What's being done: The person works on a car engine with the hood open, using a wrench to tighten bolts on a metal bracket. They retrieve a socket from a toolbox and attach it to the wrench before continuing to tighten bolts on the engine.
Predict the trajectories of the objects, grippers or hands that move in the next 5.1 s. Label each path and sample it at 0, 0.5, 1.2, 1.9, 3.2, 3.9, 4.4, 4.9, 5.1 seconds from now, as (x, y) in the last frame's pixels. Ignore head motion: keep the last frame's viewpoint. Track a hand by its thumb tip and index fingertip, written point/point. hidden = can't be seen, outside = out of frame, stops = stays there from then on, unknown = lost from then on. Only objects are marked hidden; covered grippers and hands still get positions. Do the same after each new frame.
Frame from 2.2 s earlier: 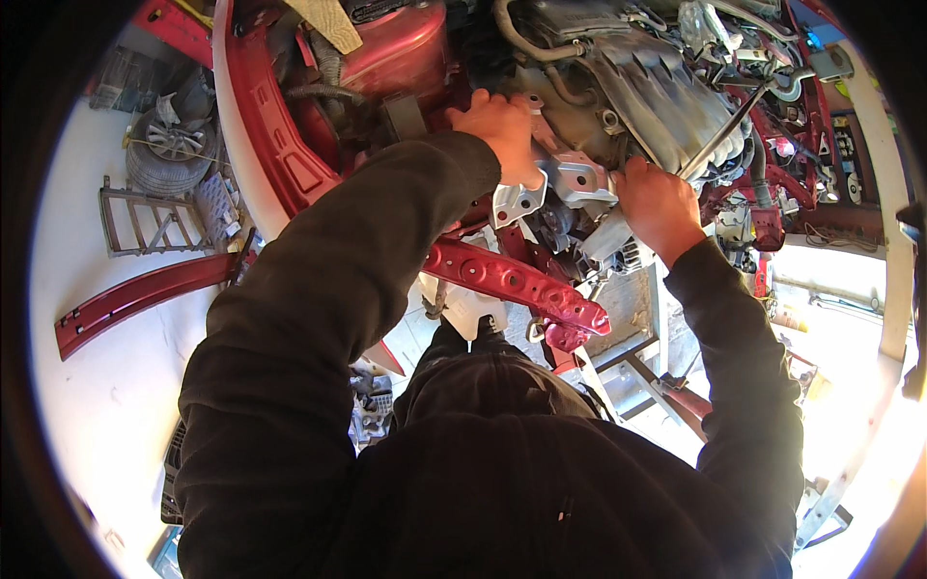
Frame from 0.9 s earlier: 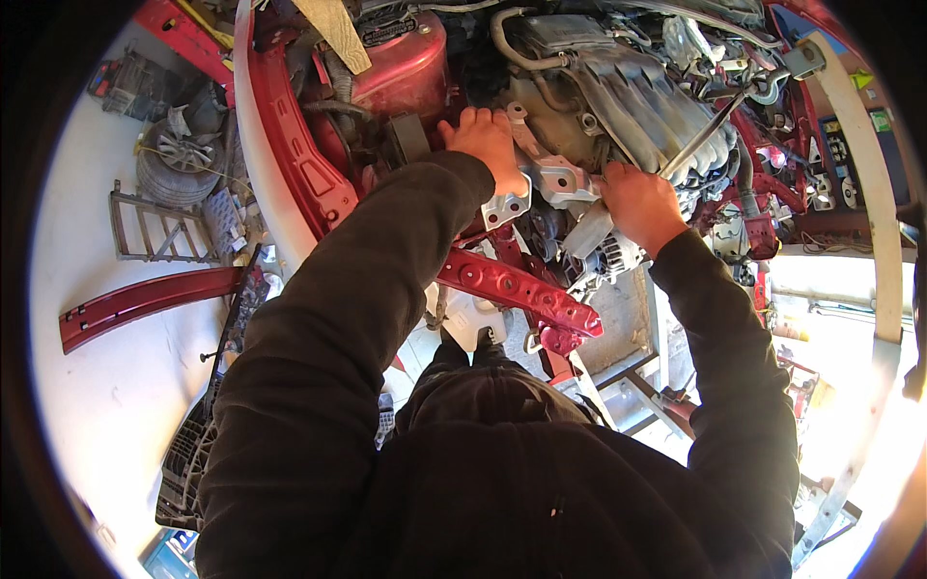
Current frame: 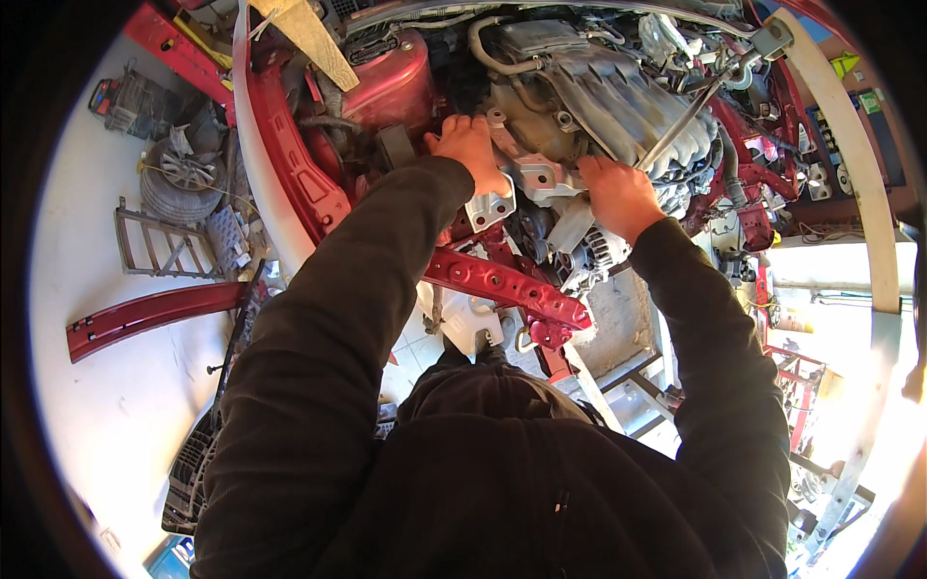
left hand: (501, 188)/(477, 125) (519, 168)/(525, 194) (510, 150)/(537, 161) (511, 159)/(544, 170) (539, 170)/(543, 182) stops
right hand: (599, 185)/(589, 170) (590, 180)/(582, 165) (587, 177)/(585, 168) (558, 193)/(558, 158) (590, 177)/(592, 165) (592, 174)/(603, 170) (584, 175)/(600, 169) stops

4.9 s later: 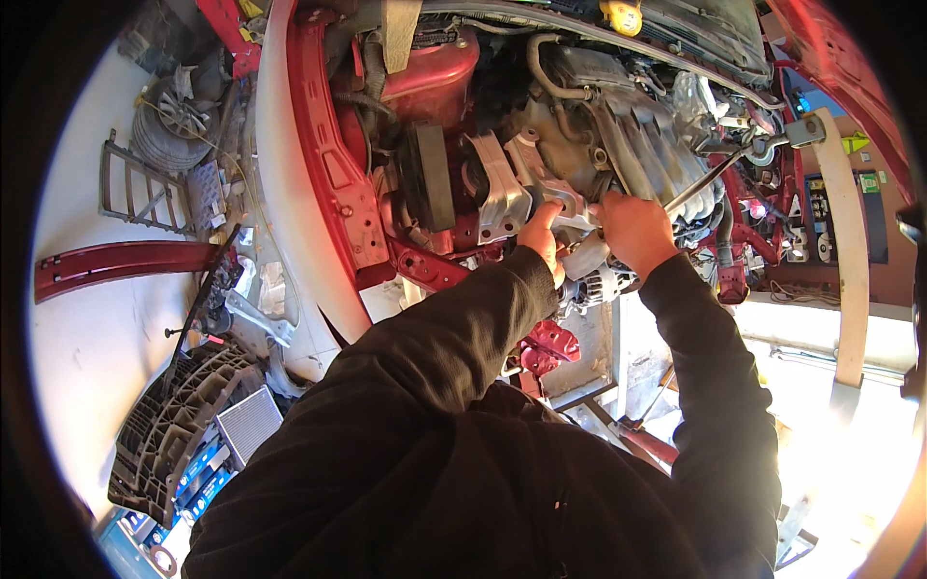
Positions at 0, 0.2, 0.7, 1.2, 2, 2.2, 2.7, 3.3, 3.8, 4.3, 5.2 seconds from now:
car engine with grey intake manifold: (632, 145) (631, 146) (634, 151) (631, 151) (592, 152) (594, 150) (628, 139) (635, 143) (632, 148) (631, 145) (629, 135)
long metal bolt: hidden hidden hidden hidden outside outside (586, 144) (574, 184) stops
left hand: (555, 200)/(557, 209) (555, 201)/(555, 210) (553, 201)/(553, 211) (553, 203)/(553, 212) (559, 206)/(560, 215) (557, 206)/(561, 214) (546, 197)/(559, 209) (535, 201)/(547, 205) stops
right hand: (599, 216)/(615, 212) (596, 218)/(613, 214) (601, 222)/(613, 214) (599, 222)/(609, 215) (486, 4)/outside outside (602, 112)/(597, 119) (583, 163)/(579, 169) (564, 199)/(569, 187) (560, 198)/(578, 191) (570, 192)/(574, 172)

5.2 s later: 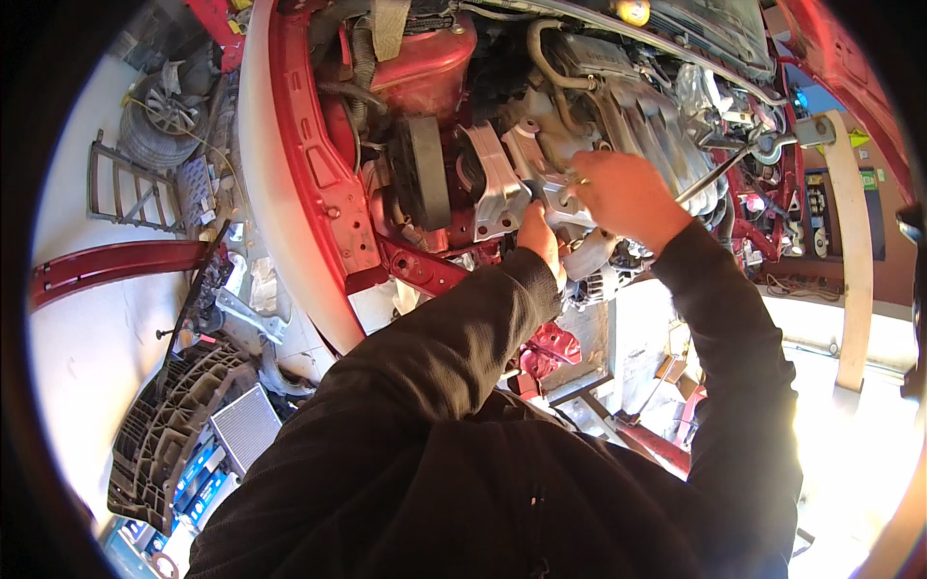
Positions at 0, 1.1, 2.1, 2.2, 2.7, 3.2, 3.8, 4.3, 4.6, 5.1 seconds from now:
car engine with grey intake manifold: (632, 127) (642, 129) (607, 137) (622, 141) (607, 154) (606, 150) (599, 146) (603, 147) (603, 152) (598, 154)
long metal bolt: (574, 184) hidden (619, 131) (680, 158) hidden hidden hidden hidden hidden hidden
left hand: (535, 199)/(552, 205) (538, 200)/(558, 210) (542, 214)/(551, 214) (546, 202)/(549, 190) (637, 297)/(631, 255) (681, 333)/(680, 311) (505, 44)/(498, 50) (510, 43)/(528, 48) (524, 37)/(540, 43) (524, 29)/(536, 34)
right hand: (572, 187)/(577, 166) (545, 105)/(564, 101) (615, 130)/(621, 113) (672, 159)/(679, 147) (624, 277)/(603, 274) (618, 272)/(604, 272) (619, 268)/(603, 259) (612, 276)/(598, 272) (603, 278)/(592, 275) (594, 277)/(586, 271)

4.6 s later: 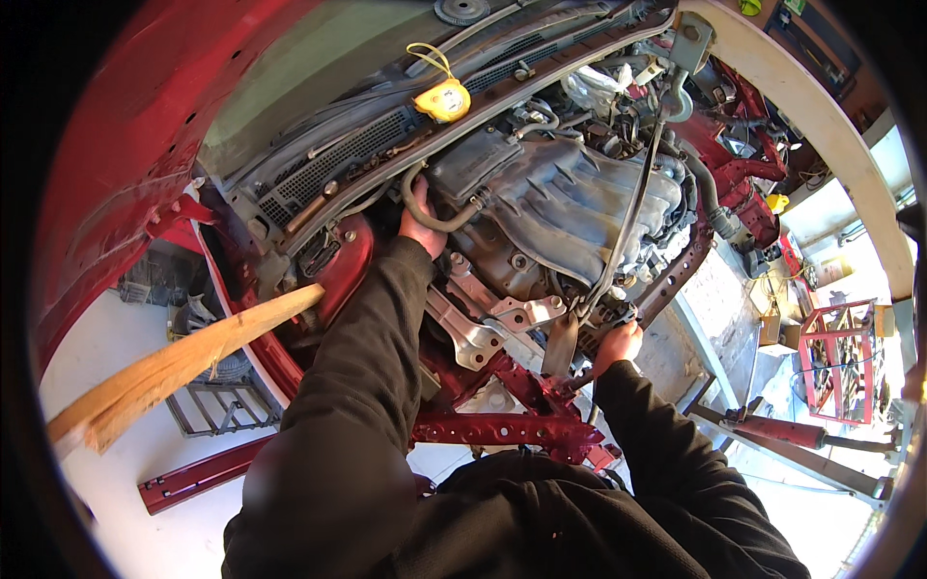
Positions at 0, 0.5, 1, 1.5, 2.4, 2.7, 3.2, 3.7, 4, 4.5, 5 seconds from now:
left hand: (417, 176)/(437, 165) (410, 172)/(427, 161) (409, 175)/(431, 166) (419, 169)/(440, 162) (406, 169)/(426, 161) (414, 169)/(434, 159) (410, 164)/(437, 156) (410, 163)/(434, 157) (410, 166)/(432, 158) (412, 187)/(426, 192) (478, 336)/(436, 263)

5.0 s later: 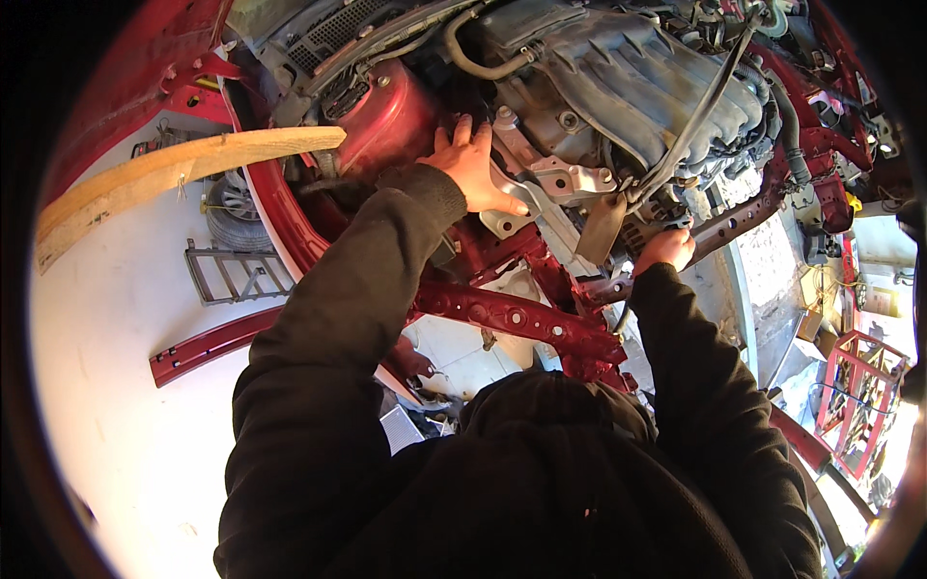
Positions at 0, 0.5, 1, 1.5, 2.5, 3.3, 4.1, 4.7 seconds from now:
car engine with grey intake manifold: (616, 98) (622, 101) (618, 95) (636, 102) (616, 94) (624, 100) stops
left hand: (511, 207)/(478, 123) (507, 204)/(482, 129) (492, 135)/(468, 153) (508, 152)/(496, 182) (490, 146)/(487, 174) (515, 119)/(500, 113) stops

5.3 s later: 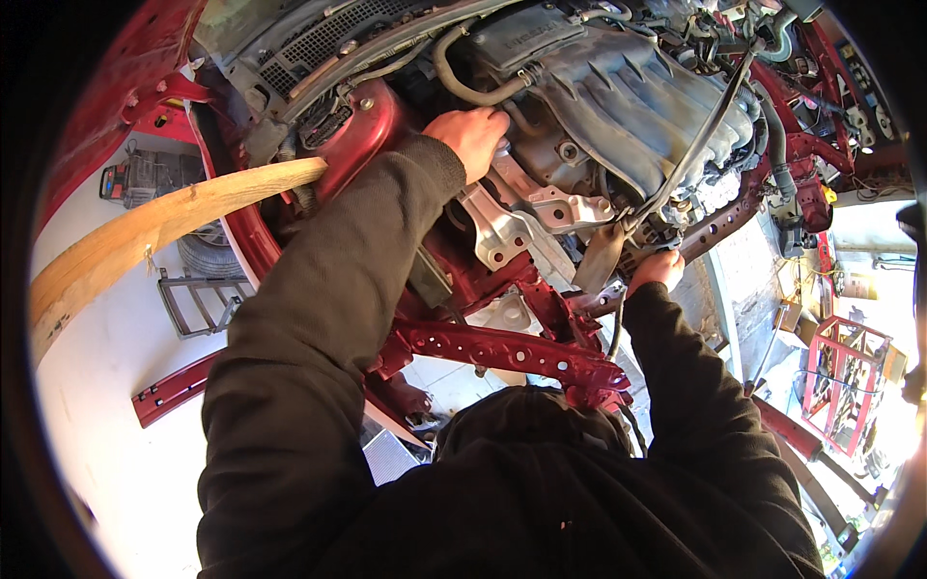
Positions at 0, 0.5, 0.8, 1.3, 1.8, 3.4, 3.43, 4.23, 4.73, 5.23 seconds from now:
car engine with grey intake manifold: (616, 119) (621, 115) (622, 116) (621, 114) (620, 120) (651, 140) (651, 140) (618, 103) (621, 107) (599, 98)
left hand: (497, 138)/(492, 130) (517, 173)/(481, 138) (510, 158)/(484, 145) (508, 148)/(490, 144) (493, 149)/(486, 153) (514, 241)/(475, 158) (514, 243)/(476, 160) (520, 243)/(482, 162) (521, 239)/(483, 159) (526, 215)/(487, 156)
right hand: (674, 248)/(663, 244) (677, 246)/(669, 244) (678, 249)/(668, 249) (682, 251)/(671, 250) (679, 250)/(661, 255) (571, 185)/(568, 169) (540, 166)/(540, 155) (506, 139)/(513, 136) (505, 136)/(514, 132) (511, 130)/(512, 121)

